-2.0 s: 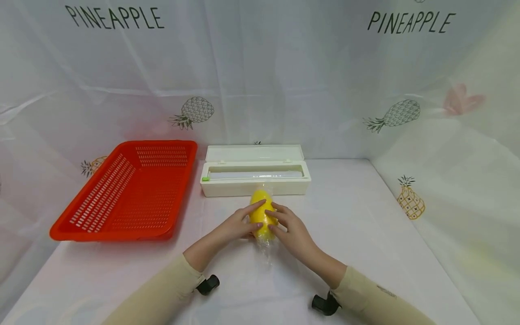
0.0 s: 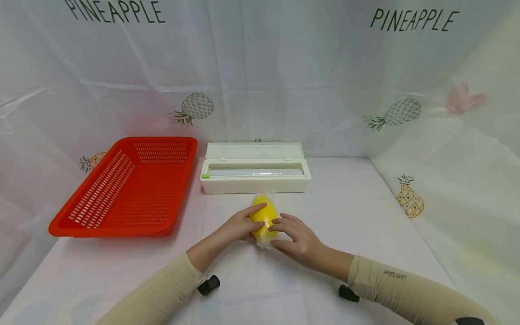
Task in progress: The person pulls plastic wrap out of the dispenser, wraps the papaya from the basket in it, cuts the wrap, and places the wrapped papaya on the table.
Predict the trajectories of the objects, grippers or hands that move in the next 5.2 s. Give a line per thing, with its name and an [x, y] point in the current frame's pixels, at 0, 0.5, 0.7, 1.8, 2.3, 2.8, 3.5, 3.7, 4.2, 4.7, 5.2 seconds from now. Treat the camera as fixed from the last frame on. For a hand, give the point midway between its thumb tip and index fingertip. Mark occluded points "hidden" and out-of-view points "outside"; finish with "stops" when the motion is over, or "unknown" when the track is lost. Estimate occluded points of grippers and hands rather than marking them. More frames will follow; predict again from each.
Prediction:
left hand: [266, 217] [267, 219] [266, 222] [268, 236] [266, 229] [262, 230] [263, 228] [264, 227] [264, 228] [263, 226] [263, 223]
right hand: [271, 248] [275, 238] [274, 235] [276, 235] [276, 227] [276, 225] [282, 230] [282, 232] [280, 236] [278, 239] [281, 235]

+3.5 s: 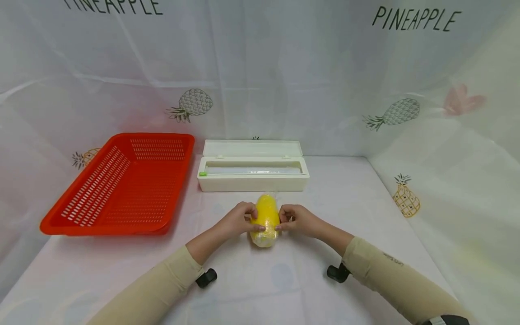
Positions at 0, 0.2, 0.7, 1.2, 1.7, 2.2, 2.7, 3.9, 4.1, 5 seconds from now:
yellow papaya in plastic wrap: [266, 220] [266, 220] [265, 220] [265, 220] [264, 220] [265, 221] [266, 221] [270, 221] [269, 220] [252, 211]
left hand: [261, 227] [262, 226] [262, 226] [262, 225] [261, 222] [263, 225] [262, 221] [265, 212] [266, 216] [253, 204]
right hand: [281, 229] [280, 231] [278, 235] [276, 238] [279, 234] [277, 231] [283, 224] [276, 213] [276, 213] [263, 214]

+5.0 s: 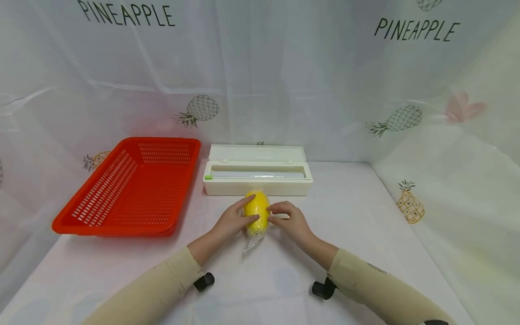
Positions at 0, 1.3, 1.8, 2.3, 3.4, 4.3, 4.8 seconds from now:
left hand: [257, 207] [257, 199] [257, 200] [258, 203] [263, 211] [263, 211] [266, 216]
right hand: [267, 217] [256, 236] [262, 232] [265, 227] [267, 218] [269, 220] [274, 223]

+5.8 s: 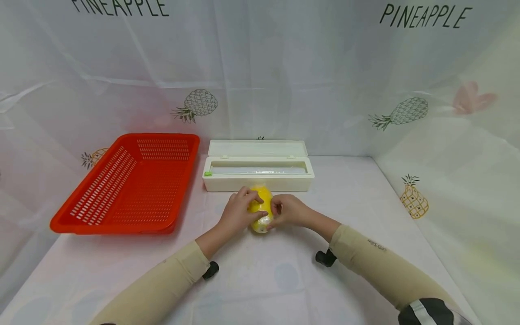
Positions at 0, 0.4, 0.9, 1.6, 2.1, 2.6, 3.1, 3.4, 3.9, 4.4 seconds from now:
left hand: [265, 212] [264, 213] [265, 213] [264, 214] [266, 214] [264, 210] [243, 190] [239, 190] [245, 198] [246, 202]
right hand: [271, 224] [273, 222] [273, 221] [273, 219] [274, 219] [272, 215] [264, 210] [263, 212] [272, 210] [275, 206]

